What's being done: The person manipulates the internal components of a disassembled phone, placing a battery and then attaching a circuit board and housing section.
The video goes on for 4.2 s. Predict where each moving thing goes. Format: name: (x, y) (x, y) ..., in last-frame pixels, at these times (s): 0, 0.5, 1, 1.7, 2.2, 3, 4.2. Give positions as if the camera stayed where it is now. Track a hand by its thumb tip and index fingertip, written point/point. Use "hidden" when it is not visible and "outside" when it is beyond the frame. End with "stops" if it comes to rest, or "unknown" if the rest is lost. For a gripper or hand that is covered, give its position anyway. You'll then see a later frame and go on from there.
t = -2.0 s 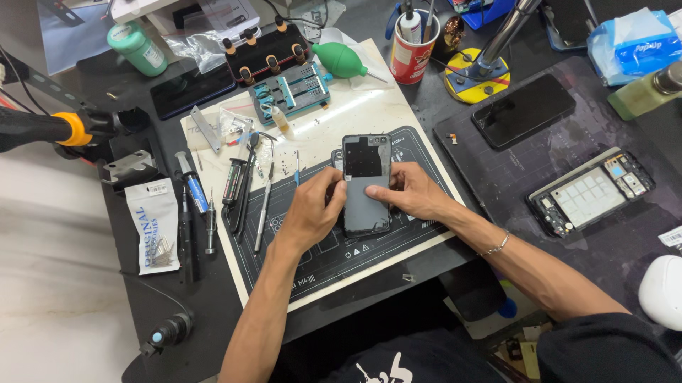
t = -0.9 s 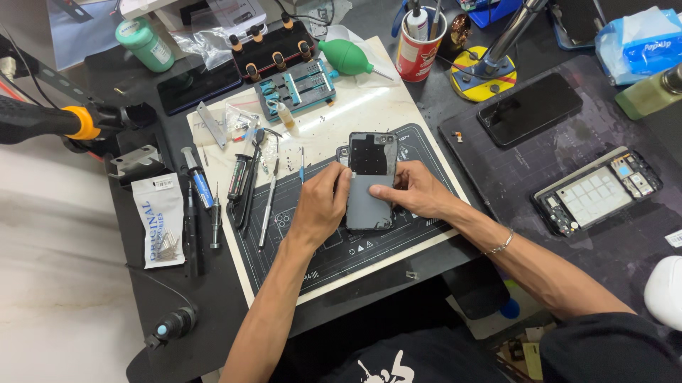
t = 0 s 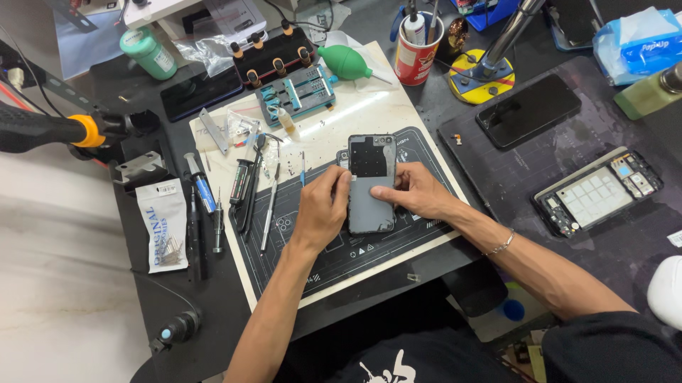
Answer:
left hand: (348, 174)/(348, 178) (346, 174)/(345, 178) (333, 172)/(332, 178) (347, 182)/(344, 180) (350, 178)/(348, 182) (353, 184)/(351, 185) (342, 182)/(340, 181)
right hand: (376, 192)/(375, 189) (375, 195)/(373, 193) (373, 195)/(375, 194) (373, 195)/(371, 185) (377, 187)/(374, 185) (382, 175)/(376, 171) (368, 183)/(365, 175)

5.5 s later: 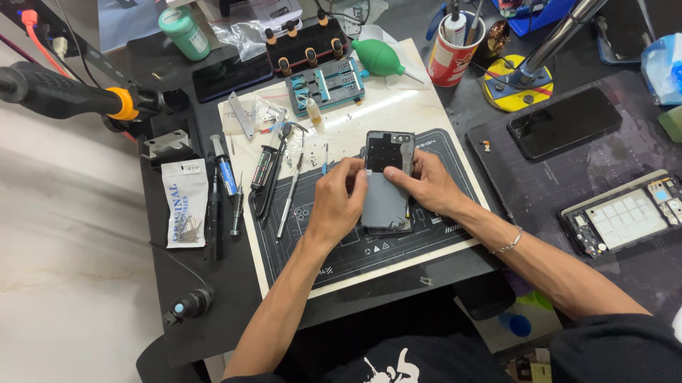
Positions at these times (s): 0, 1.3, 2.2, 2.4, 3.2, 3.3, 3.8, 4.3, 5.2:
right hand: (389, 173)/(387, 167) (387, 177)/(385, 170) (389, 180)/(386, 175) (391, 177)/(387, 169) (392, 179)/(387, 173) (392, 178)/(387, 171) (387, 185)/(383, 179) (388, 184)/(386, 181) (387, 185)/(389, 184)

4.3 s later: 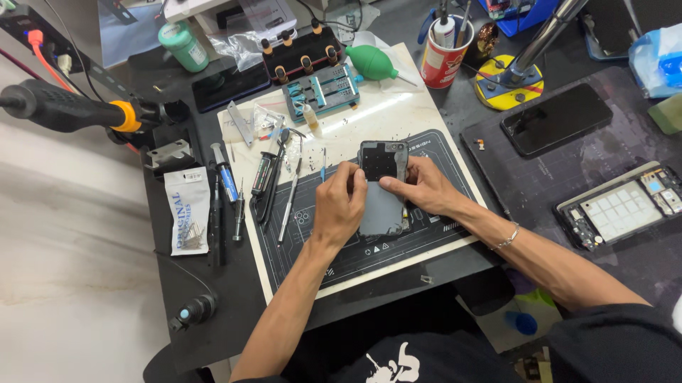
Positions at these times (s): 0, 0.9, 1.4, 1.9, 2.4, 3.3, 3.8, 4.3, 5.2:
left hand: (361, 172)/(359, 178) (361, 169)/(359, 172) (362, 168)/(360, 168) (362, 159)/(363, 165) (365, 165)/(366, 160) (361, 163)/(361, 169) (364, 162)/(363, 166) (365, 166)/(364, 169) (361, 167)/(360, 163)

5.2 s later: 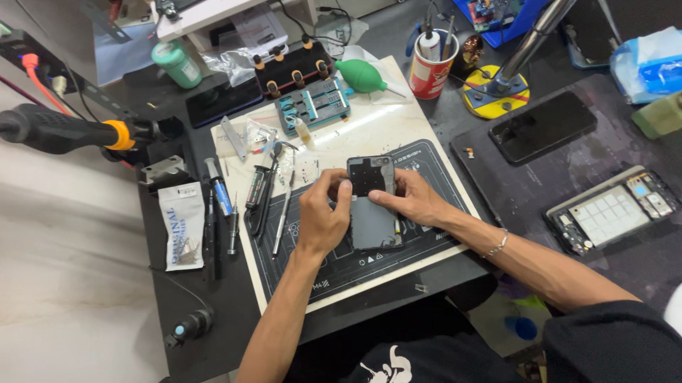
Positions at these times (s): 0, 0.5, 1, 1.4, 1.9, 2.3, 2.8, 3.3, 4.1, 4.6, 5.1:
left hand: (347, 182)/(346, 178) (349, 177)/(347, 181) (350, 175)/(347, 181) (337, 170)/(335, 175) (359, 181)/(356, 180) (353, 181)/(351, 179) (349, 175)/(349, 179) (353, 185)/(349, 183) (353, 176)/(352, 181) (355, 183)/(351, 183) (314, 175)/(307, 147)

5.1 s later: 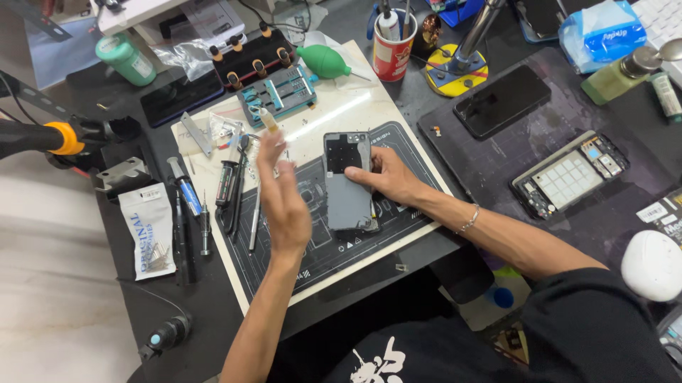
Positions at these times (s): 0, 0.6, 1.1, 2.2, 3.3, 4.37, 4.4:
left hand: (281, 163)/(271, 135) (229, 212)/(278, 217) (298, 184)/(300, 172) (322, 161)/(319, 164) (299, 189)/(290, 165) (121, 190)/(84, 198) (121, 186)/(82, 194)

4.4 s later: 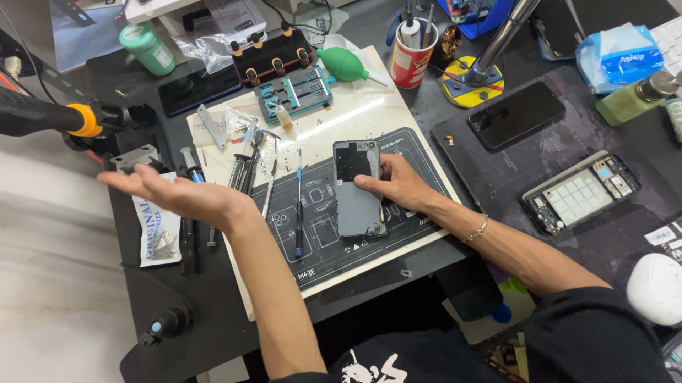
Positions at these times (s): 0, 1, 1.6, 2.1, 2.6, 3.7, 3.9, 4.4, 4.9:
left hand: (138, 169)/(98, 175) (331, 174)/(334, 141) (327, 173)/(331, 142) (330, 170)/(331, 145) (331, 172)/(335, 145) (328, 159)/(330, 160) (329, 161)/(330, 156) (325, 156)/(327, 161) (328, 162)/(327, 163)

